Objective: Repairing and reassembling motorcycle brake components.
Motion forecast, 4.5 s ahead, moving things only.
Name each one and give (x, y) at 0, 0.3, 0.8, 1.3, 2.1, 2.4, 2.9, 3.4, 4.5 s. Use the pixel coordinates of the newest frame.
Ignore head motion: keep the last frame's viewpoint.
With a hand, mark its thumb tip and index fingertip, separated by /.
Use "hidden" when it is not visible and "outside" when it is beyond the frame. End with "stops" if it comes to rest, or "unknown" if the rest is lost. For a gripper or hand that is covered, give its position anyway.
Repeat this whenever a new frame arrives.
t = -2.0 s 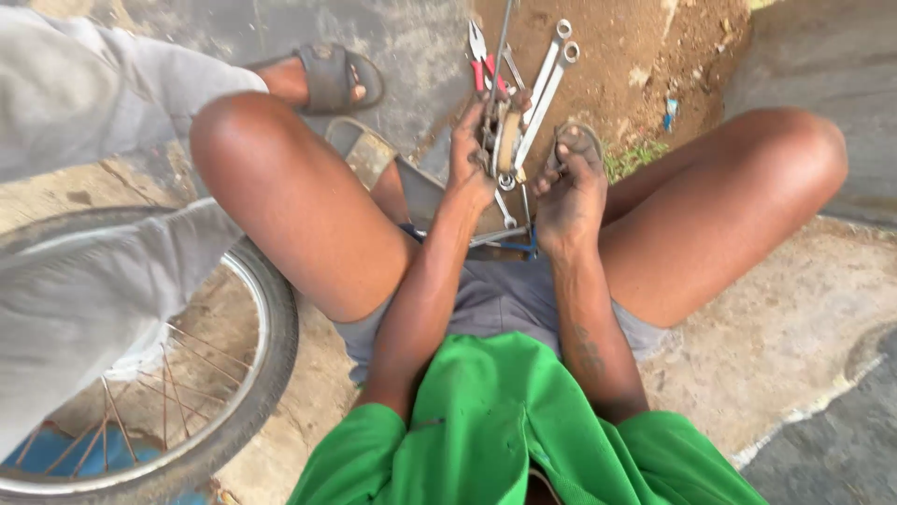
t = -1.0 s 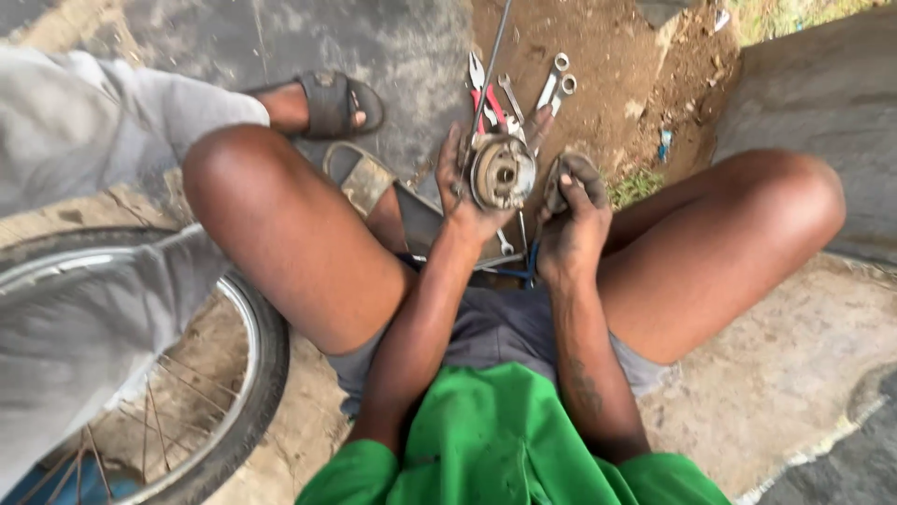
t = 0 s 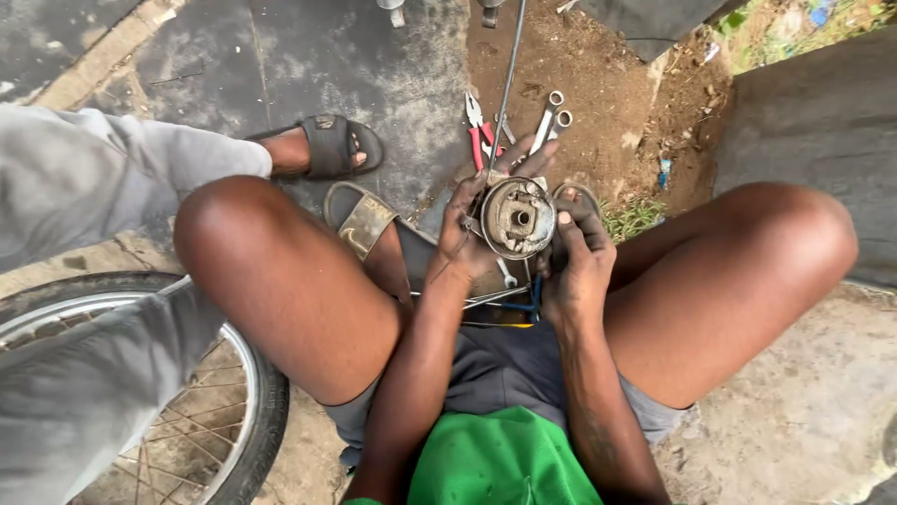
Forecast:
round metal drum brake plate with shoes and cable: (519, 217) (522, 206) (500, 198) (492, 187) (508, 196) (513, 199) (548, 222) (550, 226) (450, 165)
dark folded strip of sandpaper: (568, 227) (585, 223) (557, 228) (567, 229) (559, 213) (556, 216) hidden hidden (536, 224)
left hand: (464, 172)/(527, 140) (486, 161)/(523, 158) (462, 157)/(518, 155) (437, 160)/(503, 140) (507, 158)/(496, 145) (511, 177)/(487, 140) (517, 222)/(533, 176) (568, 274)/(562, 180) (394, 142)/(442, 98)
right hand: (561, 218)/(556, 208) (565, 212)/(581, 204) (534, 217)/(557, 199) (571, 209)/(566, 217) (557, 207)/(555, 197) (555, 202)/(554, 191) (555, 210)/(540, 203) (556, 224)/(536, 214) (534, 223)/(535, 210)

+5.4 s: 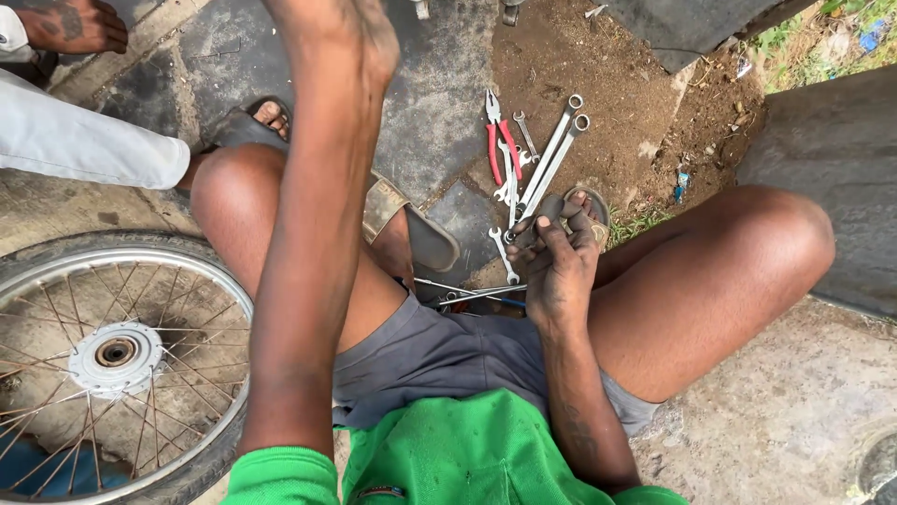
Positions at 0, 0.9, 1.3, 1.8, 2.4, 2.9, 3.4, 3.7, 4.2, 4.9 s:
round metal drum brake plate with shoes and cable: hidden (332, 33) (380, 47) (557, 145) (589, 172) (583, 147) (568, 152) (552, 165) (528, 162) (524, 184)
dark folded strip of sandpaper: (548, 219) (550, 223) (549, 219) (574, 221) (608, 200) (623, 124) (612, 176) (609, 171) (562, 173) (582, 170)
left hand: outside (278, 27)/(359, 35) (314, 48)/(420, 35) (558, 181)/(549, 83) (560, 158)/(588, 122) (519, 147)/(570, 119) (551, 193)/(561, 131) (553, 197)/(538, 155) (523, 142)/(524, 129) (517, 139)/(525, 144)
right hand: (544, 219)/(549, 207) (546, 224)/(552, 203) (548, 218)/(552, 203) (576, 216)/(583, 213) (609, 200)/(611, 204) (614, 133)/(617, 149) (637, 170)/(625, 179) (599, 174)/(601, 168) (566, 170)/(564, 162) (585, 181)/(586, 185)

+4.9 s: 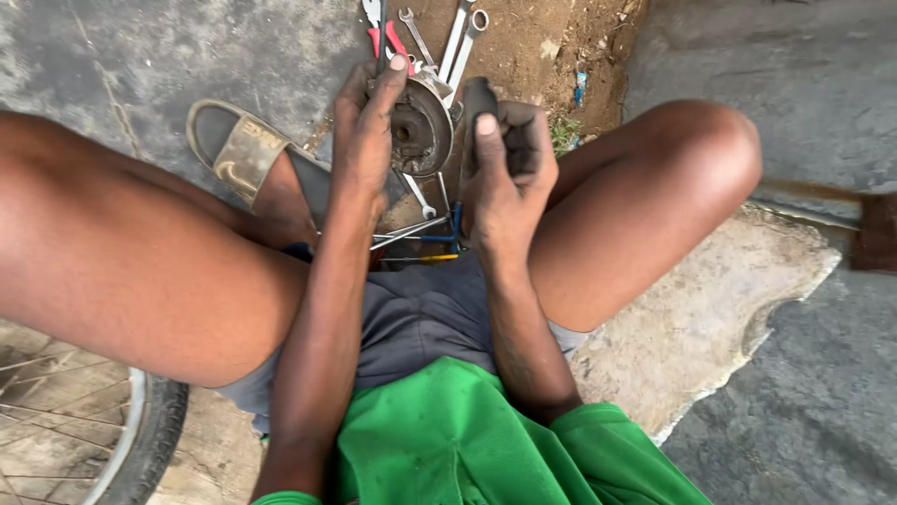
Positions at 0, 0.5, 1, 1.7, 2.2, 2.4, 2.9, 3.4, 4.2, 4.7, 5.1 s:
round metal drum brake plate with shoes and cable: (413, 129) (404, 130) (412, 117) (416, 101) (414, 119) (423, 129) (419, 118) (416, 107) (410, 132) (418, 130) (421, 149)
dark folded strip of sandpaper: (479, 109) (450, 137) (418, 156) (407, 149) (417, 149) (434, 138) (433, 111) (426, 140) (410, 91) (420, 125) (419, 119)
left hand: (395, 71)/(406, 77) (372, 69)/(396, 76) (367, 66)/(397, 89) (365, 70)/(395, 96) (360, 74)/(391, 100) (366, 80)/(402, 108) (367, 69)/(402, 99) (361, 66)/(391, 109) (366, 78)/(391, 101) (373, 76)/(392, 92) (397, 85)/(400, 85)
right hand: (484, 122)/(485, 127) (451, 134)/(467, 151) (409, 149)/(430, 169) (399, 143)/(418, 170) (416, 140)/(439, 172) (429, 134)/(452, 168) (426, 121)/(447, 160) (427, 135)/(445, 171) (416, 95)/(450, 137) (416, 115)/(449, 155) (407, 116)/(440, 103)

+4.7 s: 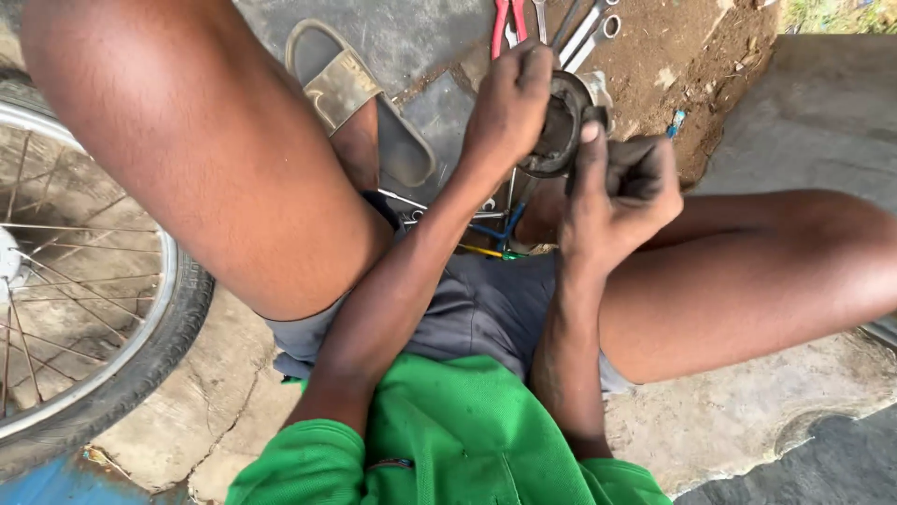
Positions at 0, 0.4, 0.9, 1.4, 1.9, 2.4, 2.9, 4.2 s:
round metal drum brake plate with shoes and cable: (558, 123) (554, 143) (551, 135) (546, 143) (544, 146) (540, 125) (548, 113) (556, 86)
dark folded strip of sandpaper: (596, 123) (598, 117) (586, 66) (586, 100) (575, 84) (579, 132) (565, 148) (587, 138)
left hand: (540, 53)/(544, 75) (564, 71)/(558, 71) (554, 63)/(551, 51) (556, 61)/(557, 62) (557, 56)/(547, 61) (536, 39)/(534, 38) (528, 35)/(543, 59) (515, 31)/(530, 71)
right hand: (599, 112)/(612, 164) (587, 110)/(627, 108) (595, 111)/(620, 146) (580, 102)/(621, 84) (580, 92)/(620, 86) (566, 138)/(595, 171) (560, 144)/(581, 160) (588, 115)/(594, 159)

